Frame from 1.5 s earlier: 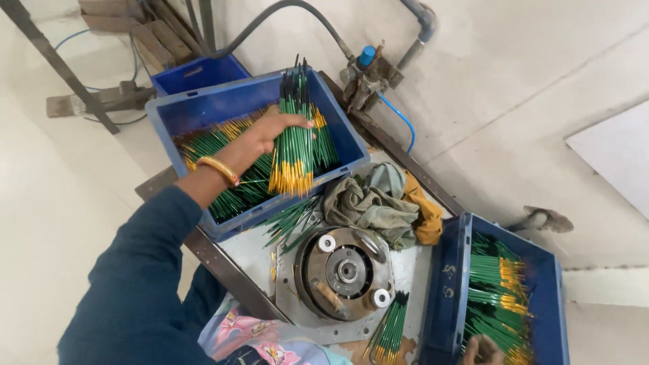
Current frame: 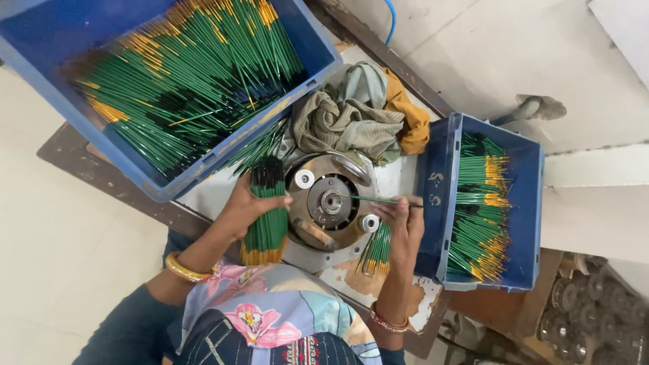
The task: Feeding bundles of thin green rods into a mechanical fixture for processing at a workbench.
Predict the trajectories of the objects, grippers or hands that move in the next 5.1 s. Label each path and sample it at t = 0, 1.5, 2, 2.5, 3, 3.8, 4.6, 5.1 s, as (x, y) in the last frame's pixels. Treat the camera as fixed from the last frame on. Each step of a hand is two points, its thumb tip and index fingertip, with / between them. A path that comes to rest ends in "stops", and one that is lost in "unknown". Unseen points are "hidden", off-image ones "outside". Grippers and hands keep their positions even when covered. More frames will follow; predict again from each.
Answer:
large bundle of green rods: (267, 213) (284, 253) (277, 250) (273, 243) (257, 251) (259, 244) (261, 244) (269, 231)
small bunch of green rods: (377, 200) (339, 218) (369, 207) (339, 229) (346, 214) (345, 207) (343, 205) (310, 228)
left hand: (291, 209)/(284, 193) (303, 250)/(306, 228) (297, 244)/(298, 220) (298, 244)/(296, 219) (277, 227)/(273, 214) (282, 221)/(274, 199) (288, 226)/(282, 207) (290, 239)/(289, 215)
right hand: (395, 208)/(389, 207) (336, 221)/(333, 214) (357, 214)/(352, 204) (346, 227)/(345, 230) (345, 212)/(351, 213) (348, 217)/(346, 207) (355, 212)/(357, 206) (329, 222)/(329, 216)

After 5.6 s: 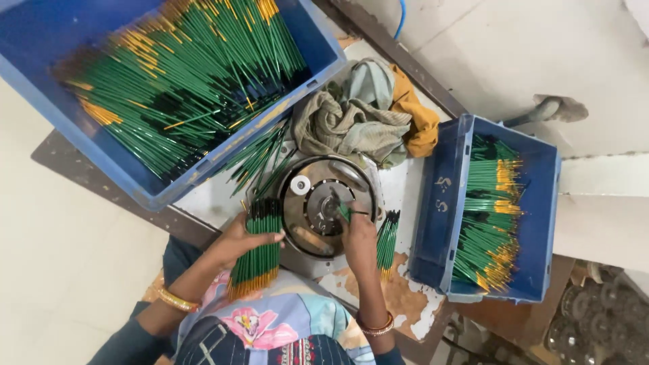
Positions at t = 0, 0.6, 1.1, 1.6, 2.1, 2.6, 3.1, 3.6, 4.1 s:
large bundle of green rods: (258, 249) (267, 246) (271, 248) (253, 248) (274, 238) (250, 245) (268, 238) (271, 244) (267, 249)
small bunch of green rods: (346, 210) (358, 219) (349, 227) (343, 209) (348, 242) (343, 207) (346, 212) (321, 234) (343, 213)
left hand: (278, 231)/(277, 219) (292, 237)/(287, 212) (292, 245)/(293, 219) (276, 244)/(277, 211) (298, 245)/(294, 220) (268, 238)/(269, 220) (290, 225)/(288, 209) (296, 248)/(295, 213) (282, 236)/(281, 219)
right hand: (347, 218)/(353, 205) (366, 225)/(367, 219) (339, 221)/(336, 217) (343, 224)/(349, 206) (333, 243)/(338, 234) (336, 219)/(338, 206) (356, 225)/(360, 211) (324, 233)/(325, 227) (343, 225)/(349, 211)

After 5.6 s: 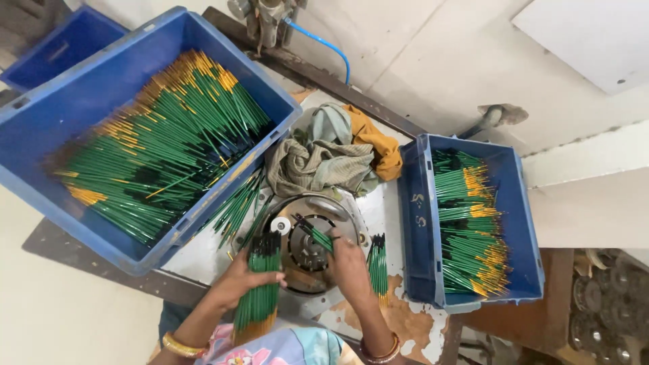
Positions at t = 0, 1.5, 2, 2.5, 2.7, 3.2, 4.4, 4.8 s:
large bundle of green rods: (260, 287) (263, 266) (256, 287) (250, 283) (250, 283) (261, 281) (256, 288) (259, 272)
small bunch of green rods: (320, 237) (346, 233) (325, 248) (317, 236) (315, 234) (325, 236) (325, 240) (339, 237)
left hand: (279, 273)/(276, 251) (284, 267)/(276, 241) (274, 272)/(271, 251) (269, 266)/(264, 251) (265, 274)/(263, 258) (283, 263)/(279, 247) (273, 277)/(268, 251) (281, 271)/(271, 247)
right hand: (330, 250)/(333, 237) (333, 248)/(332, 238) (313, 249)/(319, 241) (323, 250)/(325, 232) (321, 247)/(322, 234) (336, 244)/(343, 237) (320, 249)/(321, 231) (329, 252)/(329, 239)

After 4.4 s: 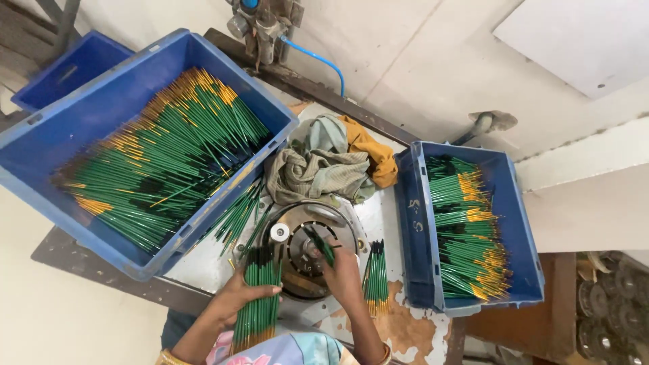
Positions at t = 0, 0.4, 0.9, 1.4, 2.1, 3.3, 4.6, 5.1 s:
large bundle of green rods: (259, 298) (261, 283) (259, 295) (252, 294) (259, 287) (249, 298) (261, 298) (263, 287)
small bunch of green rods: (324, 248) (338, 245) (327, 258) (321, 248) (322, 248) (323, 251) (321, 253) (304, 275)
left hand: (275, 287)/(270, 262) (283, 281)/(273, 258) (277, 284)/(266, 262) (270, 279)/(265, 264) (281, 276)/(274, 261) (264, 284)/(262, 270) (277, 277)/(272, 262) (285, 291)/(281, 272)
right hand: (320, 258)/(320, 240) (328, 261)/(328, 247) (312, 260)/(314, 251) (327, 264)/(329, 243) (334, 251)/(334, 241) (314, 259)/(318, 242) (330, 264)/(335, 245) (303, 272)/(313, 264)

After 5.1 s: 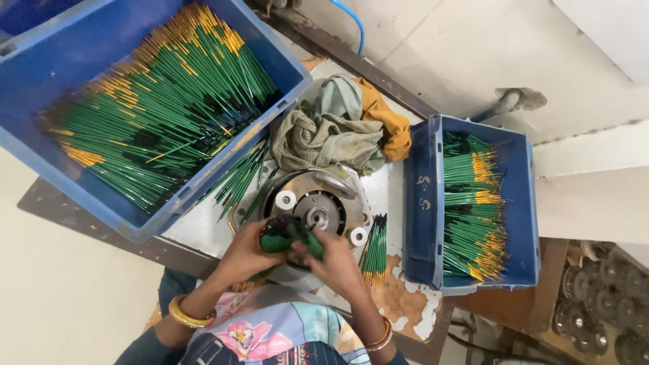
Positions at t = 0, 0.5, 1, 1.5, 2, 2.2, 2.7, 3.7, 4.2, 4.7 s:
large bundle of green rods: (266, 248) (254, 262) (266, 239) (258, 259) (259, 260) (252, 263) (265, 240) (254, 260) (270, 248) (252, 265)
small bunch of green rods: (309, 241) (321, 214) (360, 222) (334, 221) (323, 221) (318, 220) (354, 220) (323, 222) (311, 246) (316, 220)
left hand: (289, 255)/(285, 235) (270, 245)/(271, 231) (294, 246)/(291, 226) (275, 251)/(273, 232) (282, 243)/(278, 230) (269, 248)/(269, 235) (290, 249)/(289, 235) (277, 245)/(274, 234) (291, 258)/(295, 228) (268, 251)/(270, 239)
right hand: (309, 238)/(319, 231) (326, 228)/(332, 208) (327, 233)/(331, 227) (321, 226)/(325, 214) (334, 233)/(336, 211) (327, 230)/(332, 206) (338, 237)/(337, 224) (328, 233)/(333, 213) (304, 252)/(321, 248) (326, 229)/(330, 207)

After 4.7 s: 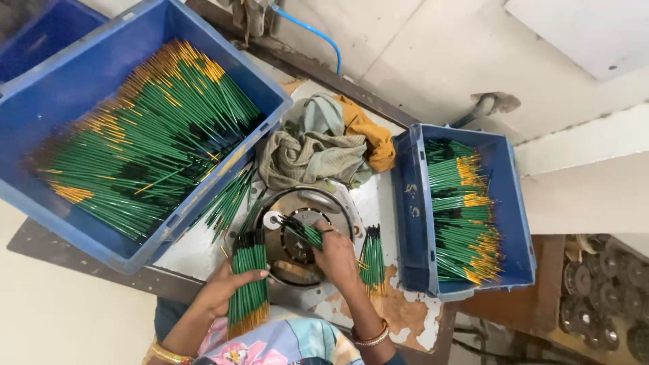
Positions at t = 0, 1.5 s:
large bundle of green rods: (248, 284) (275, 275)
small bunch of green rods: (308, 234) (336, 238)
left hand: (263, 269)/(265, 257) (293, 272)/(292, 257)
right hand: (318, 243)/(321, 221) (314, 243)/(317, 241)

